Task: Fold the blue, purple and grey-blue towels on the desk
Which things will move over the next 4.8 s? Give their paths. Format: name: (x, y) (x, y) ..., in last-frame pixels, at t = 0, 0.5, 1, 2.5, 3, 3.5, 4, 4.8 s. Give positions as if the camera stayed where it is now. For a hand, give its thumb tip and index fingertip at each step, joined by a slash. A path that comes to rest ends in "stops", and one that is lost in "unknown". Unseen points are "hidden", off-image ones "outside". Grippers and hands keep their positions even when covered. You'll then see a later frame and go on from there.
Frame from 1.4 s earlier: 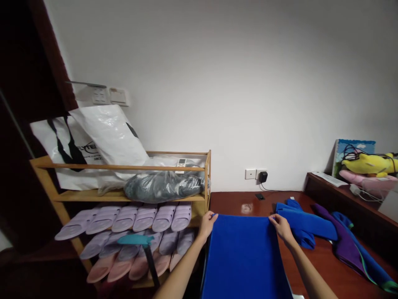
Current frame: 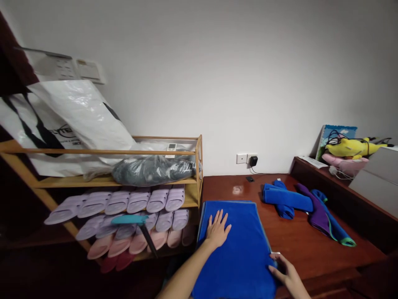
flat blue towel: (235, 249) (238, 253) (236, 252) (232, 257) (234, 253) (229, 245) (238, 260) (262, 258)
grey-blue towel: (233, 202) (233, 202) (233, 202) (230, 210) (238, 217) (230, 220) (241, 219) (261, 206)
left hand: (229, 224)/(228, 213) (230, 226)/(228, 214) (232, 227)/(230, 216) outside/(201, 281) (210, 290)/(217, 264) (206, 237)/(210, 215) (219, 231)/(217, 225) (221, 207)/(219, 197)
right hand: (270, 264)/(269, 256) outside (274, 281)/(268, 263) (271, 285)/(265, 267) (257, 260)/(257, 256) (244, 230)/(244, 218) (261, 236)/(260, 231) (300, 226)/(300, 224)

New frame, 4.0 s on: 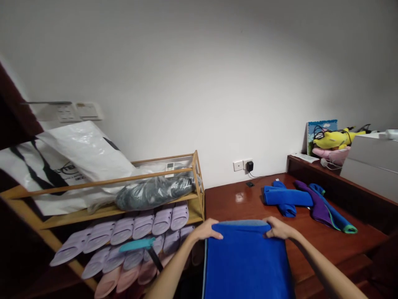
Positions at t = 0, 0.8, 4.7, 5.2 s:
flat blue towel: (246, 264) (259, 253) hidden hidden
grey-blue towel: (243, 223) (250, 199) hidden hidden
left hand: (224, 239)/(222, 233) (218, 214)/(216, 206) (218, 258)/(214, 251) (217, 258)/(213, 251)
right hand: (265, 237)/(263, 232) (287, 219)/(289, 217) unknown

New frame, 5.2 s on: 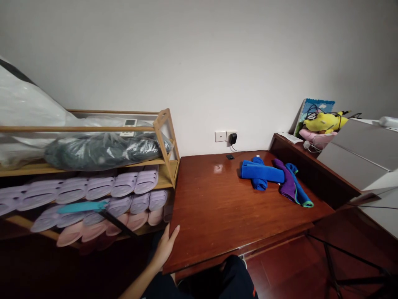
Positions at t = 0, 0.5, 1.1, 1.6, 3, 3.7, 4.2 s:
purple towel: (288, 183) (288, 183) (287, 181) (303, 173) (192, 230) (188, 217) (204, 232)
blue towel with green trim: (300, 190) (300, 190) (297, 184) (306, 184) (237, 209) (280, 190) (282, 193)
left hand: (177, 226)/(176, 218) (178, 225)/(176, 218) (175, 226)/(173, 221) (174, 226)/(173, 221) (179, 247)/(198, 237) (191, 231)/(195, 210) (203, 226)/(202, 216)

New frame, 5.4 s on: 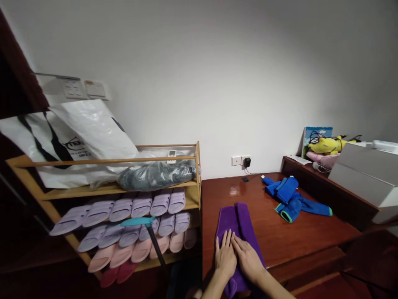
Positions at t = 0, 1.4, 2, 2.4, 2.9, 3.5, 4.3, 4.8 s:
purple towel: (238, 241) (249, 246) (251, 233) (251, 231) (257, 240) (257, 238) (257, 228) (256, 224)
blue towel with green trim: (300, 206) (300, 206) (306, 198) (309, 196) stops
left hand: (236, 248)/(237, 234) (222, 249)/(222, 234) (221, 247)/(222, 231) (221, 246)/(222, 232) (222, 248)/(223, 233) (220, 254)/(218, 243) (219, 218)/(216, 209) (220, 214)/(218, 205)
right hand: (241, 253)/(233, 239) (289, 229)/(287, 219) (290, 209)/(293, 207) (263, 245)/(257, 229) (315, 228)/(313, 221) (289, 218)/(289, 212) (285, 206)/(288, 200) (295, 202)/(296, 202)

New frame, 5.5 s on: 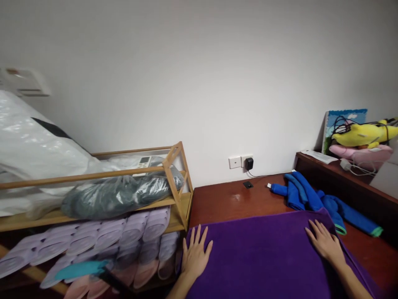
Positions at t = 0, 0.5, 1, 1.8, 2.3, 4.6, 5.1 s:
purple towel: (264, 259) (266, 276) (272, 289) (270, 292) (275, 294) (272, 279) (271, 278)
left hand: (211, 240)/(207, 227) outside outside outside outside (254, 218)/(250, 212) (255, 214)/(252, 210)
right hand: (310, 229)/(311, 219) outside/(328, 285) outside/(386, 282) outside/(308, 279) (318, 270)/(318, 253) unknown

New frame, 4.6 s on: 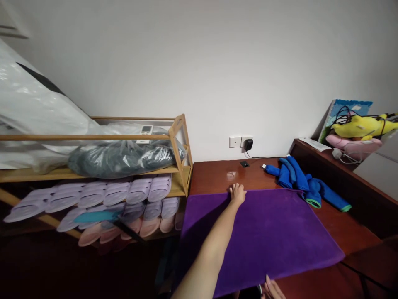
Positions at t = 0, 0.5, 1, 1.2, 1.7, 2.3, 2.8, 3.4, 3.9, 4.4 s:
purple towel: (255, 235) (254, 234) (252, 246) (251, 259) (248, 268) (236, 267) outside outside (227, 237) (227, 221)
left hand: (246, 191)/(243, 186) (248, 188)/(245, 185) (234, 180)/(234, 178) (216, 178)/(217, 176) (183, 186)/(187, 179) (122, 210)/(137, 201) (33, 278)/(48, 268) (136, 238)/(137, 229) (191, 187)/(191, 186) unknown

